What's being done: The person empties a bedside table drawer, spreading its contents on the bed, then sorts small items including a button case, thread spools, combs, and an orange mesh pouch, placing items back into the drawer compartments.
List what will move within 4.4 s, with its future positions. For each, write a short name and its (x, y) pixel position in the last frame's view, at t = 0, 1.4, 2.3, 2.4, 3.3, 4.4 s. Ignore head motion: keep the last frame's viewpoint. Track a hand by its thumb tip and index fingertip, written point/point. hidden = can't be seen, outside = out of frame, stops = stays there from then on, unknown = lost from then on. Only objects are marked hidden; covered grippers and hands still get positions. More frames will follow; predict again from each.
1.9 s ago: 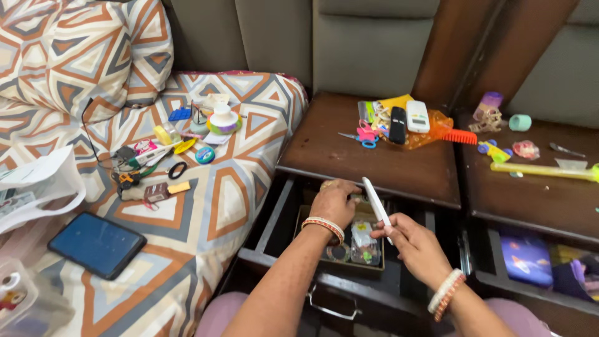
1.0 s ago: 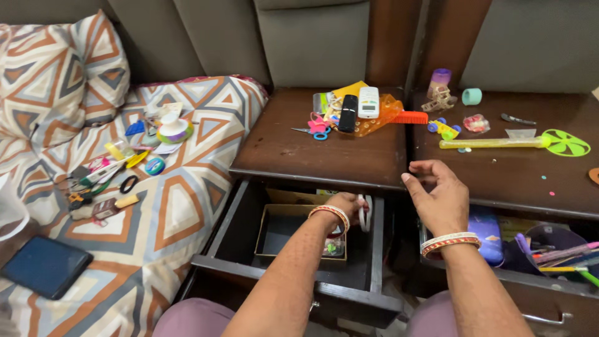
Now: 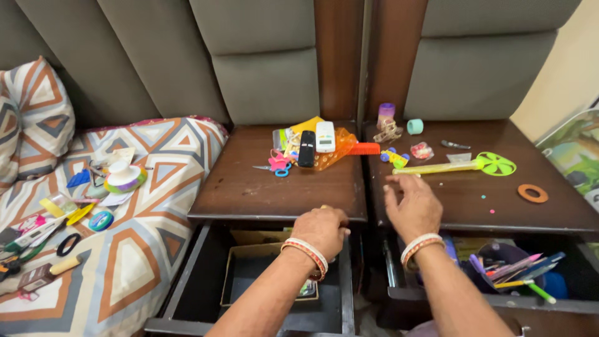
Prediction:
green propeller toy with yellow stick: (459, 167) (309, 232) (307, 280) (313, 269) (336, 277) (331, 283)
left hand: (345, 233)/(342, 227) (321, 264)/(315, 257) (299, 295)/(292, 297) (318, 271)/(306, 275) (278, 284)/(270, 276) (329, 265)/(320, 255)
right hand: (388, 189)/(391, 181) (304, 214)/(302, 191) (361, 168)/(370, 152) (357, 169)/(364, 154) (321, 192)/(327, 178) (320, 206)/(322, 195)

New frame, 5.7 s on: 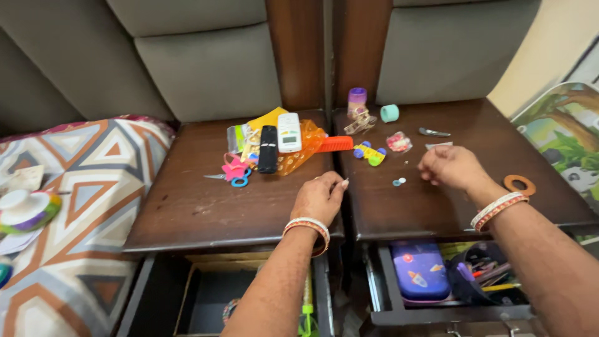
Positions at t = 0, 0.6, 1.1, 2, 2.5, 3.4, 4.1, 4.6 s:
left hand: (346, 183)/(341, 184) (346, 184)/(341, 186) (347, 185)/(341, 186) (346, 185)/(340, 186) (347, 185)/(341, 186) (348, 185)/(342, 186) (353, 192)/(351, 188) (357, 194)/(356, 189)
right hand: (423, 157)/(421, 168) (408, 165)/(411, 156) (409, 164)/(412, 162) (413, 157)/(406, 157) (405, 182)/(405, 176) (400, 183)/(403, 179) (472, 176)/(468, 176) (469, 192)/(468, 189)

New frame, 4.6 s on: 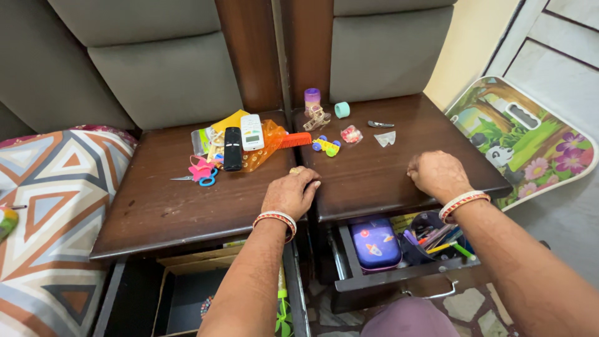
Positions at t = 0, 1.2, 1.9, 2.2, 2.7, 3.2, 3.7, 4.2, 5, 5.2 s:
round clear button case: hidden hidden hidden hidden hidden outside outside outside (193, 268) (183, 269)
left hand: (317, 183)/(316, 179) (318, 184)/(316, 180) (317, 183)/(316, 180) (321, 180)/(315, 180) (314, 192)/(307, 186) outside unknown
right hand: (412, 174)/(412, 172) (433, 153)/(424, 160) (420, 183)/(422, 185) (397, 174)/(399, 176) (318, 159)/(315, 165) (66, 260)/(71, 275) outside (41, 317)/(61, 324) (187, 276)/(200, 249) (185, 291)/(189, 268)

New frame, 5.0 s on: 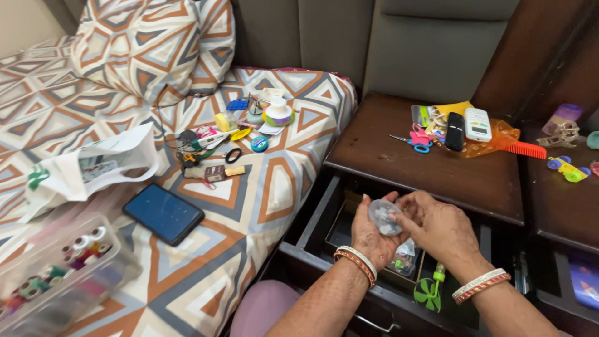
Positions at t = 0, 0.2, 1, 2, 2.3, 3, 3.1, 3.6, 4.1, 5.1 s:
round clear button case: (386, 216) (378, 212) (369, 202) (364, 206) (335, 191) (224, 191) (224, 191) (223, 191) (247, 182) (318, 187)
left hand: (364, 197)/(395, 194) (355, 196)/(377, 193) (351, 190)/(364, 178) (341, 194)/(360, 183) (311, 181)/(329, 161) (197, 199)/(199, 175) (196, 202)/(198, 178) (194, 199)/(197, 173) (223, 185)/(232, 156) (302, 170)/(318, 164)
right hand: (393, 217)/(406, 204) (385, 228)/(389, 214) (376, 206)/(380, 195) (357, 188)/(351, 192) (346, 159)/(337, 160) (230, 151)/(231, 145) (232, 152)/(234, 151) (229, 151)/(229, 147) (245, 186)/(242, 178) (330, 204)/(311, 182)

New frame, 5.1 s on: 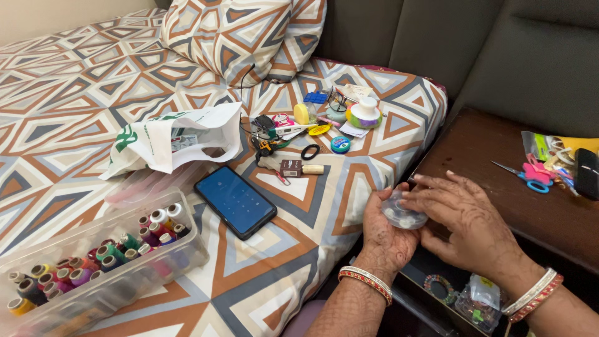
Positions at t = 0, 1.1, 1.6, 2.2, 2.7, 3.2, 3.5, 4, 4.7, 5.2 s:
round clear button case: (404, 210) (461, 261) (431, 247) (210, 181) (85, 244) stops
green-handled thread snips: (288, 133) (288, 133) (288, 133) (288, 133) (288, 133) (288, 133) (295, 132) (345, 112) (465, 232) hidden
left hand: (384, 185)/(406, 182) (436, 211)/(437, 204) (433, 212)/(431, 203) (279, 142)/(274, 127) (294, 152)/(283, 143) (285, 163)/(264, 149) (305, 155)/(286, 145) (328, 160)/(316, 144) (427, 228)/(432, 217) (402, 186)/(407, 165)
right hand: (420, 234)/(403, 204) (471, 277)/(471, 257) (443, 265)/(447, 245) (235, 197)/(237, 178) (122, 255)/(118, 241) (301, 129)/(298, 114) (311, 128)/(303, 122) (354, 134)/(363, 124) (475, 239)/(478, 232) (440, 258)/(444, 241)

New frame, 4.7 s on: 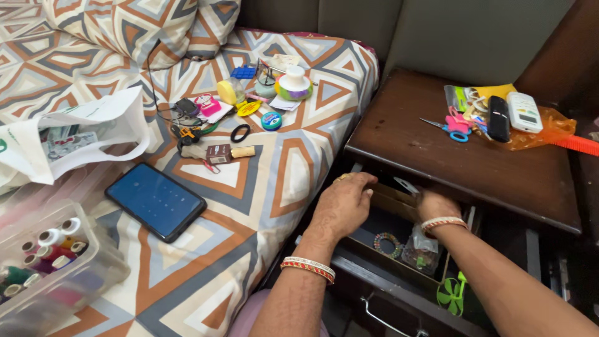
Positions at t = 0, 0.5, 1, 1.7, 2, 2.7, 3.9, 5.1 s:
rainbow ball toy with white base: (294, 85) (294, 85) (294, 85) (292, 86) (332, 90) (420, 206) hidden hidden
small round blue tin: (271, 121) (271, 121) (271, 121) (271, 121) (271, 121) (271, 121) (271, 121) (376, 212)
left hand: (369, 191)/(373, 179) (339, 154)/(341, 131) (271, 135)/(258, 120) (277, 131)/(269, 121) (301, 127)/(284, 110) (388, 223)/(377, 209) (299, 139)/(287, 119) (349, 157)/(352, 148)
right hand: (416, 192)/(418, 185) (386, 217)/(388, 199) (306, 95)/(311, 71) (293, 84)/(302, 68) (348, 79)/(347, 75) (419, 207)/(420, 201) (341, 170)/(346, 152) (377, 225)/(375, 205)

